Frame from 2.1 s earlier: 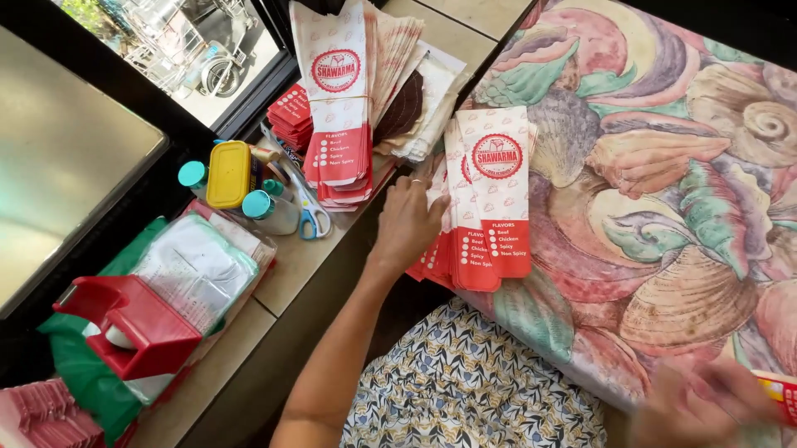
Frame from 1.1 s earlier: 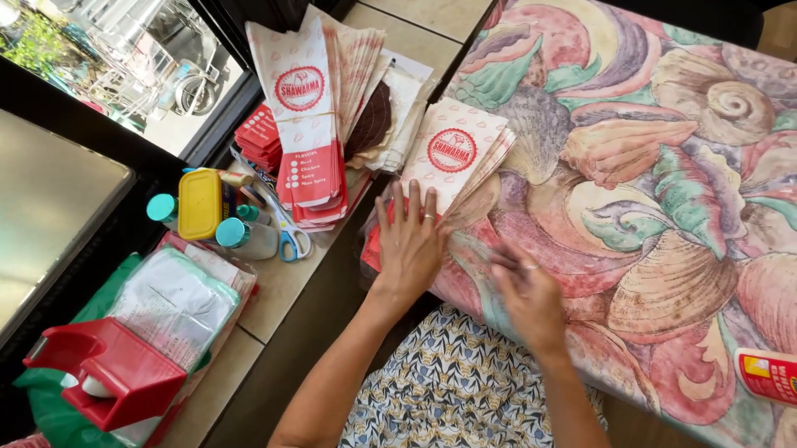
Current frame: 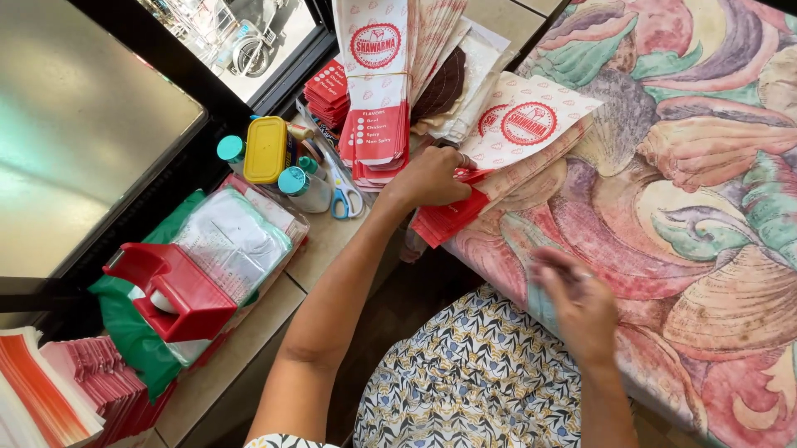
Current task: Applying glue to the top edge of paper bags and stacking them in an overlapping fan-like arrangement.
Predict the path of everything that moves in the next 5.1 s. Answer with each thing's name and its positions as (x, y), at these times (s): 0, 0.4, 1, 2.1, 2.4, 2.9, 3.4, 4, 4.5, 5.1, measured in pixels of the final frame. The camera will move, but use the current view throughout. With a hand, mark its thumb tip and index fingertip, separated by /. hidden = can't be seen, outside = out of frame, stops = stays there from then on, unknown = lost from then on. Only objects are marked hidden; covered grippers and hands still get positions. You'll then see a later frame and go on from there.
stack of red and white shawarma bags: (504, 152) (505, 133) (515, 107) (495, 162) (495, 164) (500, 152) (528, 53) (524, 154) (497, 160) (508, 165)
red and white shawarma paper bag: hidden hidden hidden (528, 165) (528, 166) (584, 160) (541, 157) (558, 161) (534, 171) (636, 249)
left hand: (457, 189)/(472, 174) (456, 181)/(461, 171) (454, 150)/(483, 120) (465, 206)/(445, 169) (465, 205)/(449, 156) (467, 176)/(468, 142) (482, 107)/(474, 16) (505, 213)/(507, 141) (480, 196)/(472, 177) (514, 224)/(504, 195)
right hand: (551, 275)/(545, 260) (458, 237)/(457, 211) (501, 209)/(498, 184) (528, 173)/(556, 161) (527, 172)/(554, 161) (567, 173)/(585, 175) (526, 169)/(542, 172) (613, 162)/(584, 155) (530, 181)/(551, 179) (669, 292)/(677, 297)

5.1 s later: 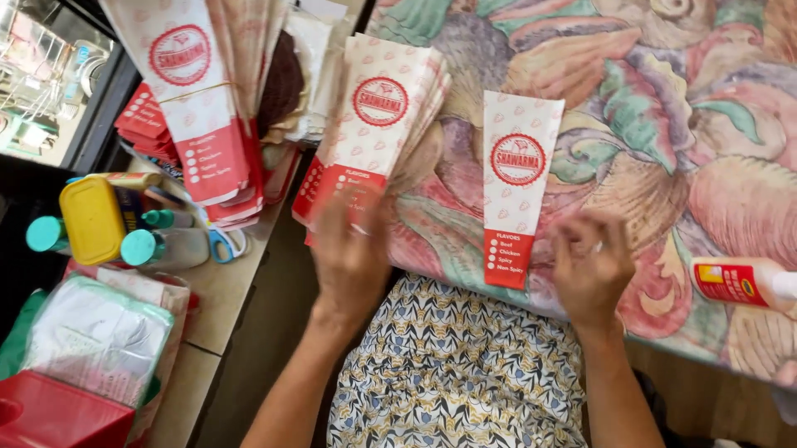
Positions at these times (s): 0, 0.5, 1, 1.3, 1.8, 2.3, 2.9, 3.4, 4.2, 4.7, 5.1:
red and white shawarma paper bag: (516, 187) (533, 197) (535, 197) (534, 192) (636, 218) (654, 226) (654, 221) (663, 224) (657, 229) stops
red and white shawarma paper bag: hidden hidden hidden hidden (407, 132) (528, 180) (539, 198) (550, 203) (589, 214) stops
red and white shawarma paper bag: hidden hidden hidden hidden hidden (409, 132) (409, 132) (409, 132) (405, 133) (552, 190) (559, 195)
left hand: (380, 211)/(361, 183) (511, 292)/(516, 277) (506, 286)/(510, 279) (486, 274)/(497, 274) (392, 228)/(397, 188) (552, 309)/(547, 255) (521, 301)/(527, 284) (539, 295)/(552, 274) (432, 226)/(447, 184) (538, 284)/(557, 251) (516, 295)/(525, 276)
right hand: (554, 219)/(561, 222) (518, 304)/(525, 285) (523, 295)/(532, 284) (534, 286)/(521, 274) (585, 309)/(600, 290) (592, 317)/(616, 294) (522, 308)/(531, 285) (624, 311)/(632, 292) (568, 302)/(582, 281) (566, 296)/(581, 274) (538, 297)/(548, 279)

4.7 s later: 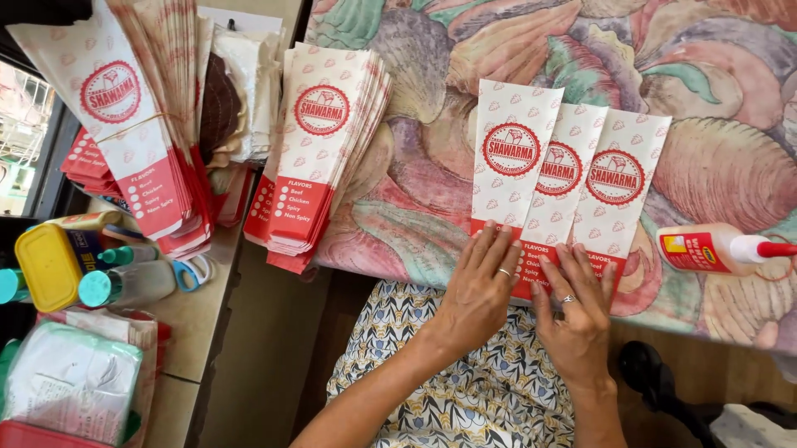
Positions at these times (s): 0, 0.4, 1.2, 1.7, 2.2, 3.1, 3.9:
red and white shawarma paper bag: (506, 178) (511, 183) (499, 188) (497, 190) stops
red and white shawarma paper bag: hidden hidden (319, 143) (401, 142) (453, 185) (458, 180) (464, 186)
red and white shawarma paper bag: hidden hidden hidden hidden hidden (316, 141) (413, 169)
left hand: (503, 275)/(517, 240) (481, 289)/(487, 269) (321, 228)/(310, 190) (385, 219)/(383, 208) (461, 292)/(439, 246) (313, 209)/(309, 201) (429, 260)/(412, 235)
right hand: (533, 284)/(545, 260) (503, 289)/(509, 269) (487, 292)/(493, 279) (488, 292)/(487, 271) (486, 288)/(485, 266) (442, 281)/(444, 269) (441, 280)/(442, 263)

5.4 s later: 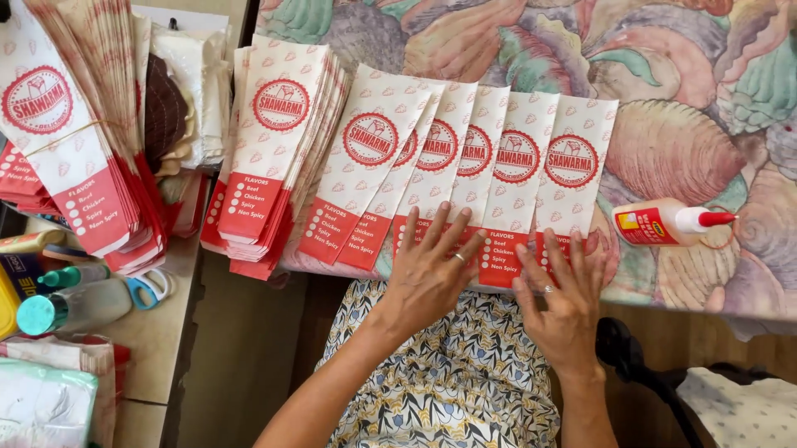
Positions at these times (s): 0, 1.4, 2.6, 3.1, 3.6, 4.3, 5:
white glue bottle with red nozzle: (660, 224) (660, 224) (660, 224) (660, 224) (660, 224) (660, 224) (609, 261)
red and white shawarma paper bag: (569, 189) (575, 189) (574, 189) (574, 189) (574, 189) (582, 186) (589, 194)
red and white shawarma paper bag: (511, 187) (522, 184) (517, 186) (519, 184) (524, 185) (531, 183) (533, 186)
left hand: (477, 271)/(484, 231) (426, 246)/(448, 208) (352, 223)/(360, 195) (413, 241)/(420, 217) (433, 255)/(440, 223) (467, 271)/(485, 240) (570, 272)/(573, 239)
right hand: (518, 279)/(526, 249) (494, 277)/(505, 238) (390, 280)/(385, 250) (475, 271)/(480, 238) (464, 280)/(470, 245) (512, 274)/(519, 245) (637, 268)/(676, 256)

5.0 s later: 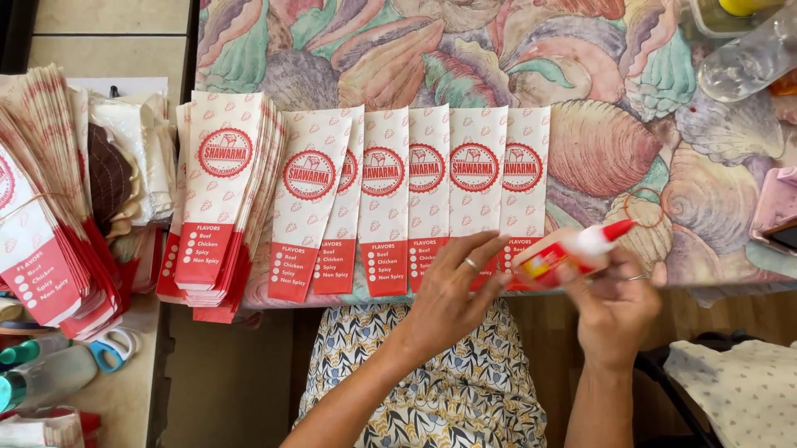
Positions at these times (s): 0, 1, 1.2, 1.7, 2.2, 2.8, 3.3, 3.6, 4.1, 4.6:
white glue bottle with red nozzle: (563, 256) (481, 332) (482, 334) (500, 303) (501, 322) (504, 324) (500, 329) (501, 327) (502, 327) (540, 298)
left hand: (507, 276)/(504, 245) (505, 341)/(506, 315) (508, 341)/(512, 320) (513, 305)/(501, 275) (522, 307)/(519, 292) (517, 329)/(518, 309) (510, 338)/(509, 321) (511, 336)/(510, 318) (520, 339)/(518, 311) (530, 290)/(524, 264)
right hand: (575, 262)/(609, 245) (520, 318)/(517, 322) (520, 332)/(512, 306) (566, 331)/(559, 271) (521, 310)/(545, 261) (520, 318)/(526, 269) (512, 319)/(510, 276) (517, 314)/(516, 276) (569, 313)/(569, 280) (525, 329)/(554, 286)

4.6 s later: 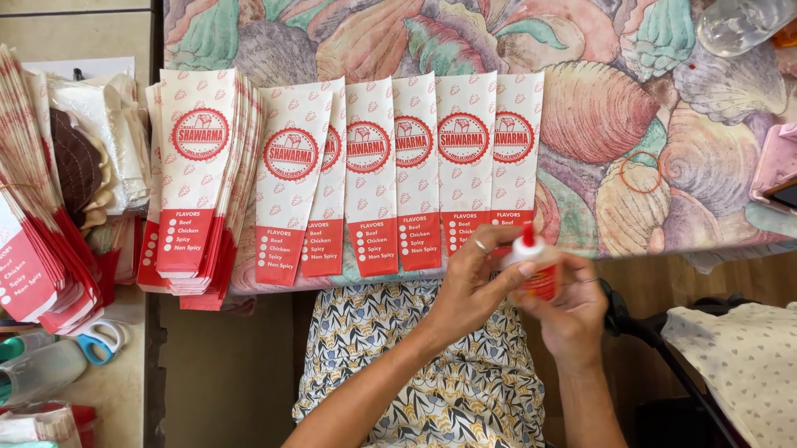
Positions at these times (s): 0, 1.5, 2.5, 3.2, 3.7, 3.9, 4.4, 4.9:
white glue bottle with red nozzle: (533, 268) (589, 272) (606, 276) (602, 278) (595, 275) (577, 273) (577, 274) (588, 274)
left hand: (521, 259)/(515, 232) (505, 270)/(515, 238) (514, 277)/(516, 238) (514, 257)/(515, 238) (493, 256)/(513, 237) (496, 261)/(511, 237) (492, 253)/(510, 237) (443, 244)/(456, 252)
right hand: (519, 300)/(548, 256) (584, 274)/(621, 257) (598, 275)/(637, 265) (601, 280)/(642, 271) (592, 276)/(629, 268) (569, 277)/(605, 262) (572, 277)/(607, 263) (589, 276)/(629, 267)

